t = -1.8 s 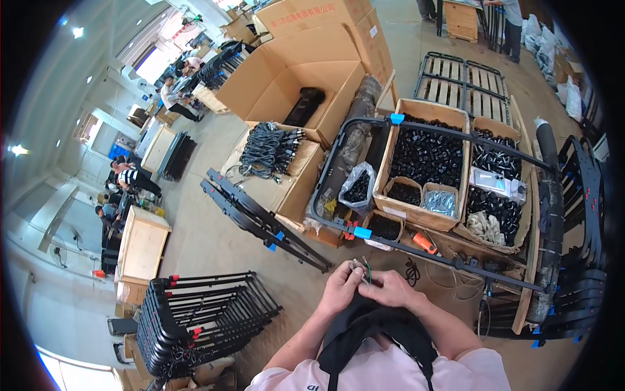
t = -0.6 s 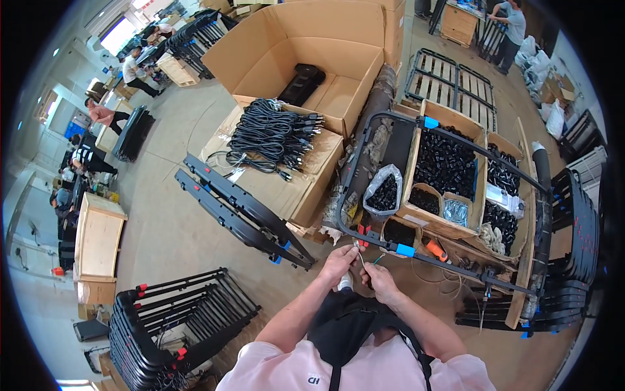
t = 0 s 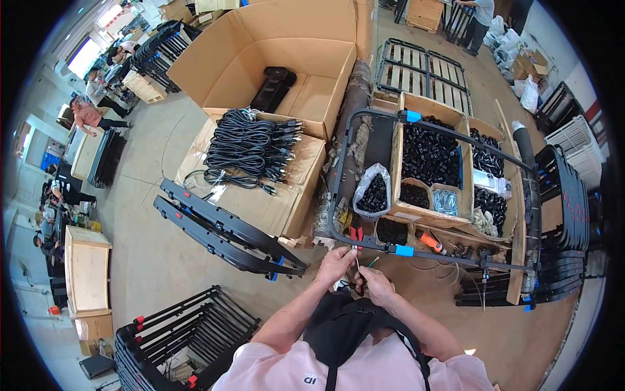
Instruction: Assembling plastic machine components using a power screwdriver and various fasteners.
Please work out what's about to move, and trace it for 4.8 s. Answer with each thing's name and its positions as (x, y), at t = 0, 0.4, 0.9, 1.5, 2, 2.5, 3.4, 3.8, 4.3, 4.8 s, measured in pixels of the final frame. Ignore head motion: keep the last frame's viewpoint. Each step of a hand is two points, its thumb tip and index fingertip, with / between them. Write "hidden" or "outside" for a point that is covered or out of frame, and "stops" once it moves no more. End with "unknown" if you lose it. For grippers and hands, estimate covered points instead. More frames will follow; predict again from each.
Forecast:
black power cord with white and green wires: (359, 276) (357, 277) (353, 275) (351, 273) (353, 273) (350, 265) (354, 260) (355, 251) (356, 228) (354, 229)
left hand: (356, 251)/(359, 256) (353, 251)/(359, 256) (354, 251)/(351, 252) (355, 249)/(357, 253) (355, 249)/(356, 257) (348, 277)/(347, 275) (343, 262)/(348, 271) (354, 269)/(357, 268) (347, 254)/(350, 253) (351, 251)/(354, 253)
right hand: (361, 267)/(357, 278) (358, 265)/(354, 275) (355, 265)/(351, 273) (354, 264)/(350, 274) (354, 262)/(349, 271) (356, 249)/(350, 257) (349, 232)/(353, 237) (358, 203)/(356, 211) (372, 167)/(364, 171) (343, 197)/(350, 204)

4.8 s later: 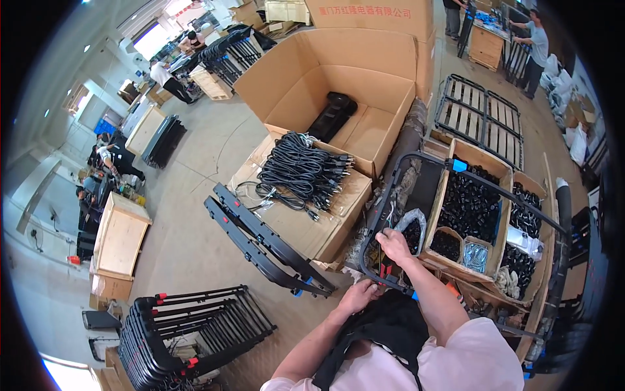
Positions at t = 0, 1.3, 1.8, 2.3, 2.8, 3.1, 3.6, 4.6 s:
black power cord with white and green wires: (382, 266) (381, 266) (383, 266) (382, 266) (376, 258) (381, 264) (384, 285) (376, 285)
small black cord grommet: hidden hidden hidden (407, 232) (392, 261) (381, 279) (389, 292) (377, 289)
right hand: (378, 234)/(384, 241) (407, 247)/(411, 239) (411, 234)/(413, 233) (408, 227)/(405, 231) (364, 285)/(368, 275) (372, 285)/(374, 279) (393, 294)/(390, 295) (381, 286)/(378, 284)

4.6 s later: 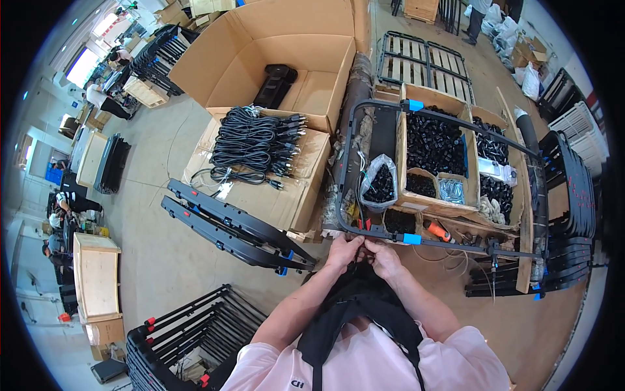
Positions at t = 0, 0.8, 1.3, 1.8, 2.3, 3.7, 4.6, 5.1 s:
red-handled pliers: (364, 224) (364, 224) (364, 224) (364, 224) (364, 224) (364, 224) (370, 274) (375, 274)
left hand: (362, 236)/(359, 239) (360, 252)/(359, 257) (357, 254)/(360, 251) (355, 252)/(359, 253) (354, 251)/(358, 254) (356, 257)/(359, 261) (359, 253)/(361, 251) (358, 246)/(358, 252)
right hand: (366, 241)/(363, 240) (360, 250)/(357, 243) (366, 247)/(361, 243) (361, 249)/(356, 244) (357, 249)/(354, 247) (363, 245)/(370, 247) (373, 285)/(377, 262) (375, 289)/(384, 255)

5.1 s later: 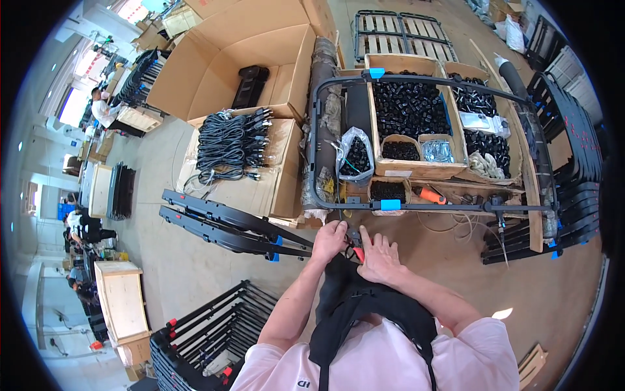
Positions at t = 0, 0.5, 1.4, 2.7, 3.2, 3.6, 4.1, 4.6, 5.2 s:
black power cord with white and green wires: (343, 218) (342, 209) (345, 210) (340, 219) (359, 204) stops
red-handled pliers: (357, 248) (342, 248) (332, 239) (358, 219) (358, 203) stops
black vented plastic cover: (249, 88) (249, 88) (249, 88) (249, 88) (249, 88) (246, 94) (246, 96) (241, 61) (331, 140)
left hand: (342, 223)/(345, 230) (336, 203)/(330, 207) (347, 186)/(339, 189) (343, 193)/(338, 191) (259, 103)/(257, 105) (242, 101)/(239, 102) (241, 98)/(237, 100) (219, 61)/(220, 70) (310, 169)/(303, 164)
right hand: (365, 264)/(368, 228) (350, 263)/(351, 230) (342, 253)/(352, 223) (346, 237)/(347, 239) (355, 239)/(354, 240) (430, 259)/(429, 262) (441, 271)/(442, 271) (385, 124)/(385, 123) (350, 163)/(352, 156)

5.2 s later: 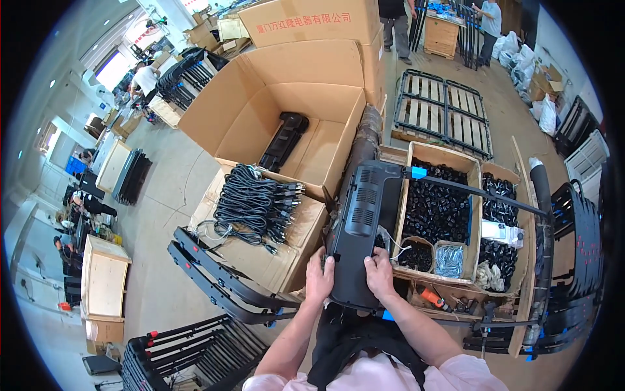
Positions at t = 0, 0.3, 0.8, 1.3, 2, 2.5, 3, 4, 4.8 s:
orange power screwdriver: (433, 298) (433, 298) (433, 298) (433, 298) (453, 302) (442, 347) (472, 362) (463, 330) (449, 308)
handful of small black screws: hidden hidden hidden hidden hidden hidden (391, 286) (396, 286) (374, 327)
left hand: (331, 259)/(324, 249) (331, 269)/(325, 256) (321, 280)/(319, 270) (397, 304)/(399, 301) (391, 300)/(393, 290) (396, 283)/(395, 286) (396, 275)/(399, 282) (398, 275)/(406, 278) (376, 320)/(381, 326)
right hand: (368, 260)/(373, 252) (363, 261)/(367, 253) (405, 287)/(402, 284) (423, 299)/(417, 302) (443, 300)/(440, 299) (432, 346)/(437, 334) (449, 361)/(467, 340) (452, 324)/(467, 303) (432, 309)/(443, 284)

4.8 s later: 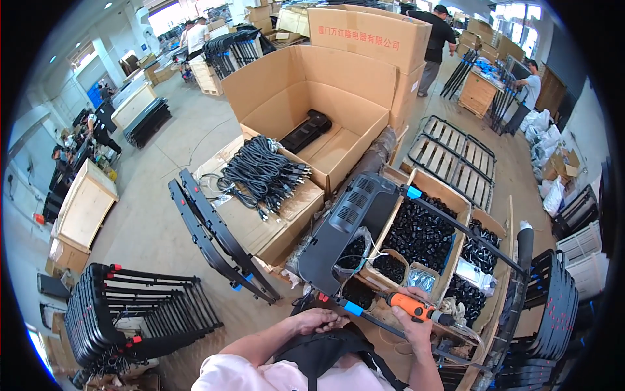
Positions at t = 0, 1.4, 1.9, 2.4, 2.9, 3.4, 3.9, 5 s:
orange power screwdriver: (411, 307) (325, 185) (322, 181) (322, 181) (314, 179) (318, 185) (335, 192) (379, 323)
handful of small black screws: (332, 322) (336, 242) (342, 240) (344, 242) (343, 240) (342, 244) (348, 250) (329, 318)
left hand: (336, 315)/(339, 323) (338, 225)/(344, 228) (339, 225)/(347, 226) (341, 228)/(351, 229) (341, 228)/(345, 230) (342, 230)/(349, 234) (350, 238)/(356, 239) (331, 302)/(335, 309)
right hand: (394, 310)/(409, 290) (347, 225)/(359, 205) (341, 213)/(351, 195) (340, 212)/(350, 194) (333, 211)/(341, 195) (335, 213)/(338, 202) (355, 222)/(368, 202) (370, 323)/(384, 301)

